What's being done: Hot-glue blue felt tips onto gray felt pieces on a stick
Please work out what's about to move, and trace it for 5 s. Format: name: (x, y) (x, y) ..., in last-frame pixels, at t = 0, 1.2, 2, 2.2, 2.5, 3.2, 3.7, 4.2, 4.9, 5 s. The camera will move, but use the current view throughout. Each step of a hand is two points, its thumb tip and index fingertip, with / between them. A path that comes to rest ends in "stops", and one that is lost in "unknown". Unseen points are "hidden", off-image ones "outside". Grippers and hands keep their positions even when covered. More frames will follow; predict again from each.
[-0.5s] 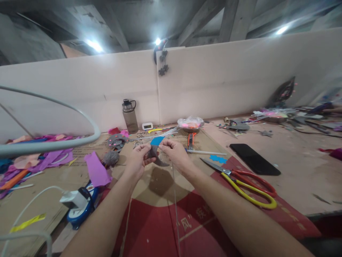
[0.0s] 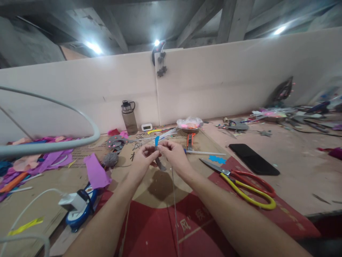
gray felt crescent with blue tip and thin stem: (158, 151) (156, 150) (152, 149) (153, 149) (155, 149) (137, 144) (139, 142) (140, 143) stops
blue hot glue gun: (184, 151) (184, 151) (184, 151) (184, 151) (184, 151) (184, 151) (177, 155) (172, 152) (161, 146) (161, 146)
left hand: (158, 151)/(157, 148) (159, 150)/(157, 150) (150, 147)/(146, 148) (151, 148)/(147, 148) (153, 148)/(151, 148) (133, 142)/(132, 143) (134, 141)/(133, 141) (137, 142)/(136, 143) (142, 143)/(142, 144) (142, 143)/(143, 144)
right hand: (159, 146)/(158, 148) (159, 150)/(156, 151) (163, 147)/(161, 148) (163, 146)/(161, 147) (162, 145)/(160, 146) (157, 156)/(154, 161) (176, 156)/(182, 155) unknown

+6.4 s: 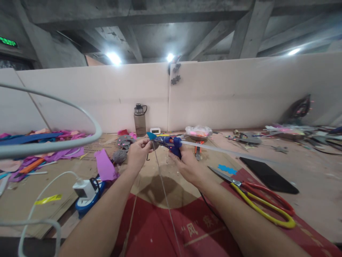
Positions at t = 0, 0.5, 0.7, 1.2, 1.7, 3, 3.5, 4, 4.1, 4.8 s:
gray felt crescent with blue tip and thin stem: (153, 141) (152, 140) (152, 140) (151, 140) (150, 139) (150, 140) (153, 140) (162, 143) (164, 144) (166, 148)
blue hot glue gun: (173, 143) (174, 143) (175, 143) (176, 142) (176, 142) (177, 142) (180, 152) (190, 154) hidden hidden
left hand: (153, 142)/(153, 142) (152, 140)/(152, 142) (152, 140)/(152, 142) (149, 139)/(151, 140) (148, 138)/(150, 139) (148, 138)/(149, 140) (152, 140)/(151, 141) (161, 146)/(162, 145) stops
right hand: (171, 152)/(168, 145) (172, 151)/(170, 144) (172, 151)/(170, 145) (173, 150)/(171, 143) (174, 150)/(172, 143) (175, 150)/(172, 143) (179, 154)/(187, 155) unknown

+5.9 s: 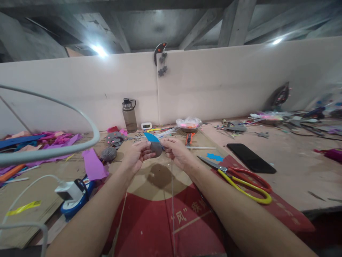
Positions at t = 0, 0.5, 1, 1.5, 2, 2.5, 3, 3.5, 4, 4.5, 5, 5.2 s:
gray felt crescent with blue tip and thin stem: (154, 144) (154, 143) (155, 145) (159, 144) (159, 146) (159, 146) (146, 140) (129, 134) (131, 133) (140, 138) stops
blue hot glue gun: (178, 147) (178, 147) (178, 147) (178, 147) (178, 147) (178, 147) (178, 147) (178, 147) (171, 149) (164, 133) (158, 139) (158, 139)
left hand: (151, 143)/(151, 142) (151, 143)/(152, 142) (154, 143)/(151, 144) (159, 148)/(162, 142) (157, 145)/(158, 143) (159, 145)/(159, 145) (143, 139)/(141, 140) (125, 134)/(123, 135) (126, 133)/(125, 135) (135, 137)/(134, 138) (138, 137)/(138, 138) (139, 137)/(138, 138)
right hand: (160, 141)/(164, 144) (161, 143)/(164, 145) (158, 144)/(162, 146) (158, 144)/(161, 147) (158, 143)/(160, 146) (158, 145)/(160, 148) (155, 146)/(154, 150) (164, 152)/(166, 159) (172, 155)/(174, 156) (163, 146)/(160, 137) (158, 150)/(155, 145) (158, 150)/(155, 145)

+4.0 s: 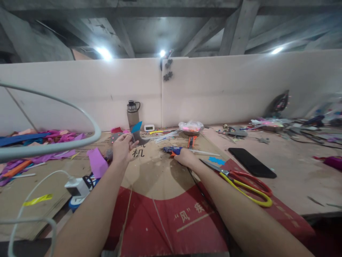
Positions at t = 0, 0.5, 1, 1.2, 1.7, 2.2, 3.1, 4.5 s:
gray felt crescent with blue tip and thin stem: (137, 133) (145, 139) (147, 139) stops
blue hot glue gun: (174, 151) (169, 134) (164, 140) (164, 140) (164, 140) (164, 140) (165, 139) (174, 149)
left hand: (133, 134)/(131, 135) (141, 138)/(140, 139) (144, 138)/(143, 139) (145, 138)/(144, 139) (145, 138)/(144, 139) (145, 138)/(144, 139) stops
right hand: (175, 157)/(177, 158) (168, 146)/(165, 138) (164, 150)/(160, 146) (164, 150)/(161, 145) (163, 151)/(160, 144) (163, 150)/(160, 141) (164, 149)/(162, 141) (175, 150)/(179, 152)

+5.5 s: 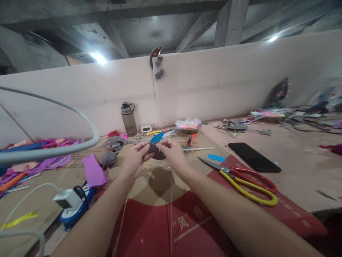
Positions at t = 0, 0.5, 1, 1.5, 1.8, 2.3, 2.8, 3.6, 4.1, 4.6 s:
gray felt crescent with blue tip and thin stem: (156, 146) (154, 147) (155, 146) (154, 147) (154, 150) (157, 150) (155, 150) (155, 150) (143, 146) (136, 146)
left hand: (151, 145)/(151, 143) (150, 145)/(149, 144) (151, 145)/(150, 145) (149, 145)/(149, 145) (150, 145)/(149, 145) (159, 150)/(155, 147) (159, 152)/(161, 151) (157, 150)/(155, 149) (142, 145)/(142, 147) (133, 144)/(132, 145)
right hand: (157, 144)/(159, 147) (159, 147)/(159, 148) (162, 143)/(161, 145) (160, 144)/(161, 146) (157, 146)/(161, 148) (157, 145)/(159, 147) (157, 149)/(157, 150) (159, 149)/(159, 150) (157, 151)/(156, 155) (159, 163)/(160, 169)

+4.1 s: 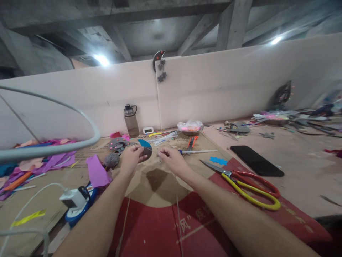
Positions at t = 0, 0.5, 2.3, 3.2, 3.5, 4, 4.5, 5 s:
gray felt crescent with blue tip and thin stem: (146, 148) (139, 148) (135, 146) (142, 143) stops
blue hot glue gun: (180, 152) (180, 152) (171, 146) (159, 142) (159, 143) (160, 143) (160, 143) (162, 141)
left hand: (145, 147)/(145, 149) (136, 146)/(135, 147) (134, 145)/(133, 146) (141, 144)/(141, 145) (142, 144)/(142, 145) (141, 144)/(142, 145) stops
right hand: (159, 153)/(159, 157) (162, 165)/(163, 171) (174, 155)/(174, 153) (159, 154)/(159, 147) (160, 154)/(159, 148) (161, 154)/(160, 146) stops

